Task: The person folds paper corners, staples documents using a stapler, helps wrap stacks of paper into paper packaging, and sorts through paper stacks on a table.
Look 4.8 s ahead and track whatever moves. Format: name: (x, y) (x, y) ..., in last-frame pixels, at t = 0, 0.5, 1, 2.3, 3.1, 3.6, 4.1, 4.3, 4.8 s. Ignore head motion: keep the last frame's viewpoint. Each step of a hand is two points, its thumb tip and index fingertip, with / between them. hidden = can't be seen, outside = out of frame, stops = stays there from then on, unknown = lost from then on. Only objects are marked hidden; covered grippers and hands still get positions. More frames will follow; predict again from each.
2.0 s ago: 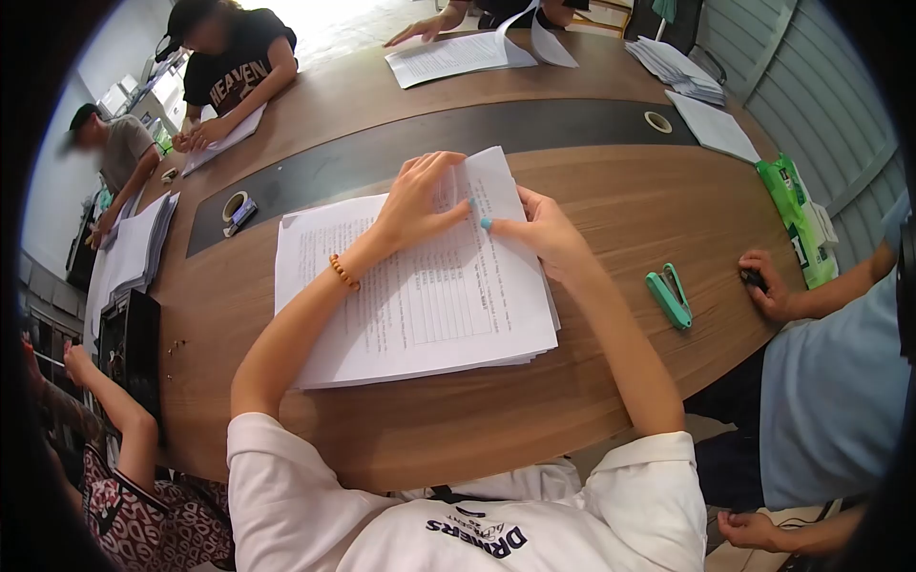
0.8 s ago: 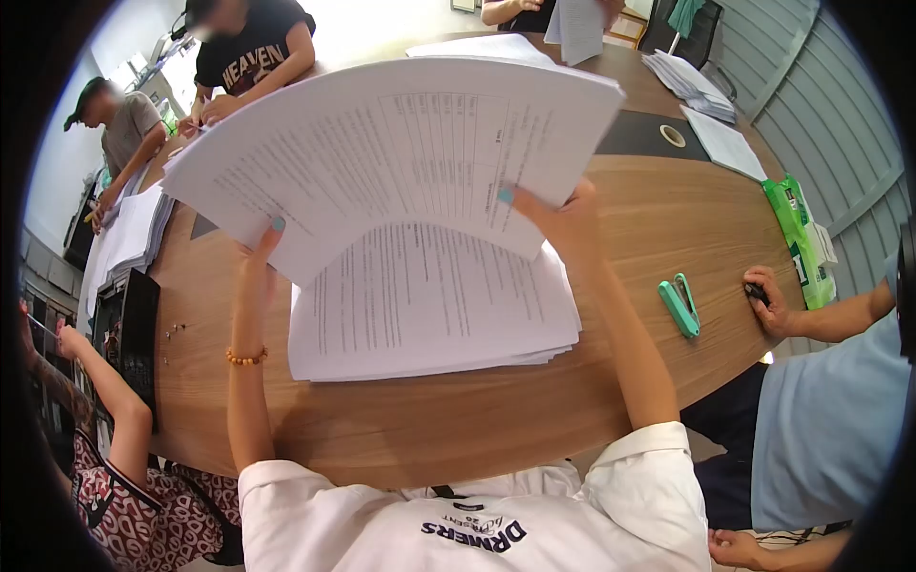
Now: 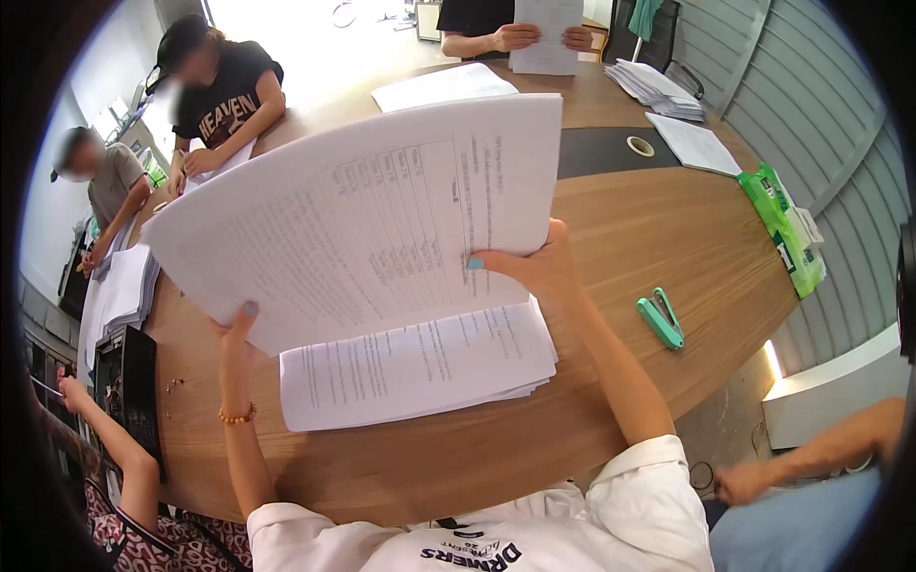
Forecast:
sheaf of printed paper sheets: (369, 229) (378, 234) (379, 243) (383, 205) (397, 93) (381, 126) (375, 135) (370, 137) (368, 141)
left hand: (251, 302)/(233, 278) (254, 299)/(231, 271) (259, 299)/(243, 271) (265, 285)/(253, 274) (259, 215)/(254, 180) (283, 227)/(269, 193) (287, 217)/(269, 189) (288, 215)/(267, 189) (281, 225)/(250, 201)
right hand: (470, 256)/(471, 235) (473, 246)/(476, 231) (474, 253)/(475, 233) (499, 200)/(571, 73) (480, 144)/(483, 125) (467, 168)/(467, 145) (453, 182)/(463, 148) (451, 176)/(471, 137) (451, 187)/(464, 163)

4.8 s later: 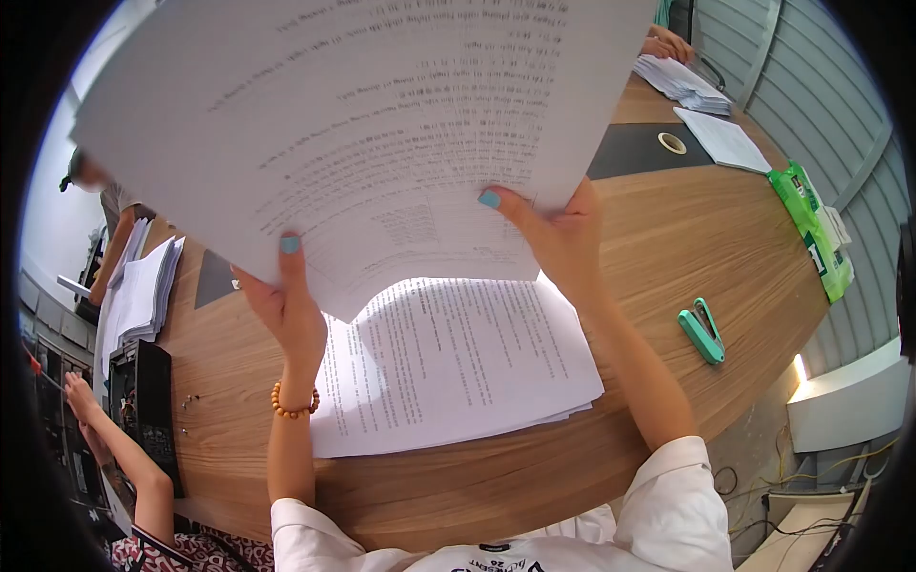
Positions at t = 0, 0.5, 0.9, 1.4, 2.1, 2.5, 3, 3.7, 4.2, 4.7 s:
sheaf of printed paper sheets: (386, 143) (402, 142) (422, 242) (396, 265) (608, 185) (488, 293) (414, 331) (431, 343) (434, 335) (438, 339)
left hand: (291, 243)/(256, 216) (324, 239)/(325, 228) (324, 267)/(319, 252) (191, 314)/(243, 279) (385, 457)/(417, 421) (260, 353)/(317, 317) (305, 357)/(310, 345) (309, 364)/(301, 358) (265, 316)/(286, 297) (262, 292)/(299, 271)
right hand: (488, 196)/(501, 167) (490, 203)/(495, 173) (499, 217)/(498, 193) (465, 199)/(451, 174) (665, 137)/(647, 123) (573, 215)/(552, 183) (512, 228)/(506, 222) (536, 249)/(537, 239) (596, 222)/(568, 209) (576, 219)/(544, 212)

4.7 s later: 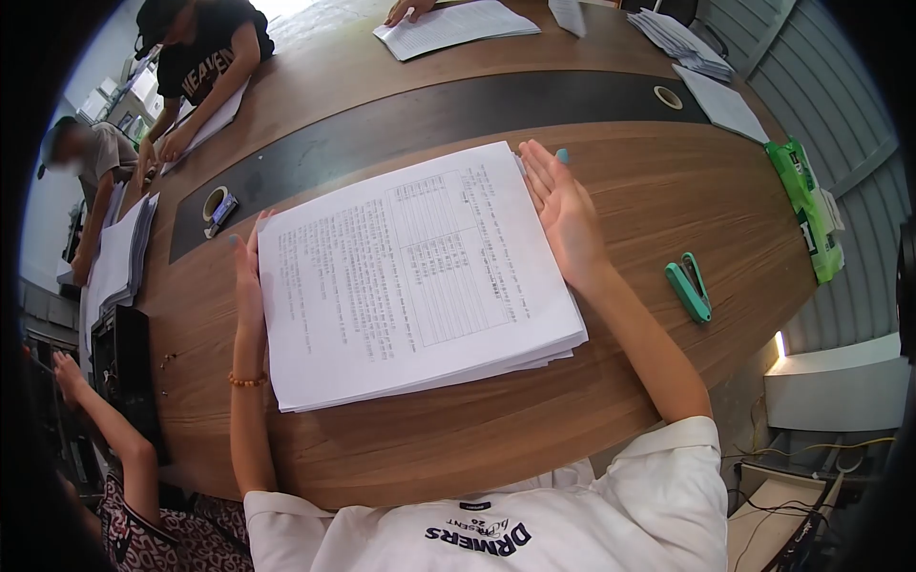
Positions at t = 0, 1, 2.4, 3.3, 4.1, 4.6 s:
sheaf of printed paper sheets: (412, 277) (422, 264) (425, 262) (434, 259) stops
left hand: (231, 236)/(270, 212) (461, 191)/(469, 151) (448, 208)/(473, 196) (459, 188)/(476, 152) (453, 209)/(472, 204) (451, 207)/(469, 205)
right hand: (564, 155)/(529, 147) (497, 208)/(510, 158) (504, 216)/(504, 170) (506, 202)/(507, 152) (509, 212)/(502, 176) (510, 208)/(512, 163)

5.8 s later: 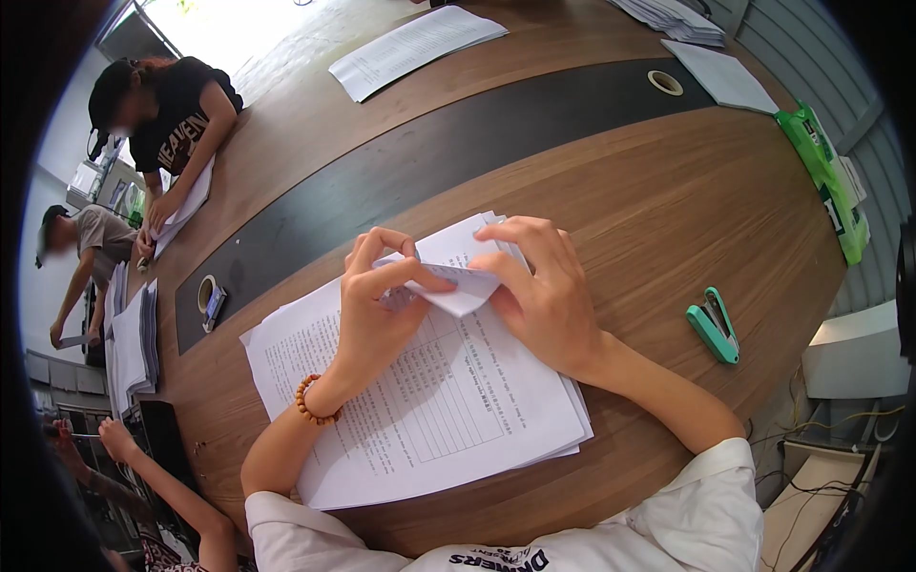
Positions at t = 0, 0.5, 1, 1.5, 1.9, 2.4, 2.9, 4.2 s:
left hand: (433, 298)/(444, 283) (439, 300)/(439, 293) (439, 302)/(431, 301) (442, 302)/(438, 294) (443, 299)/(438, 288) (447, 303)/(444, 299) (448, 306)/(449, 299) (444, 303)/(436, 288)
right hand: (495, 283)/(480, 253) (484, 284)/(488, 225) (488, 286)/(480, 253) (492, 275)/(474, 240) (493, 285)/(475, 260) (490, 287)/(486, 240) (496, 282)/(489, 213) (489, 282)/(480, 252)

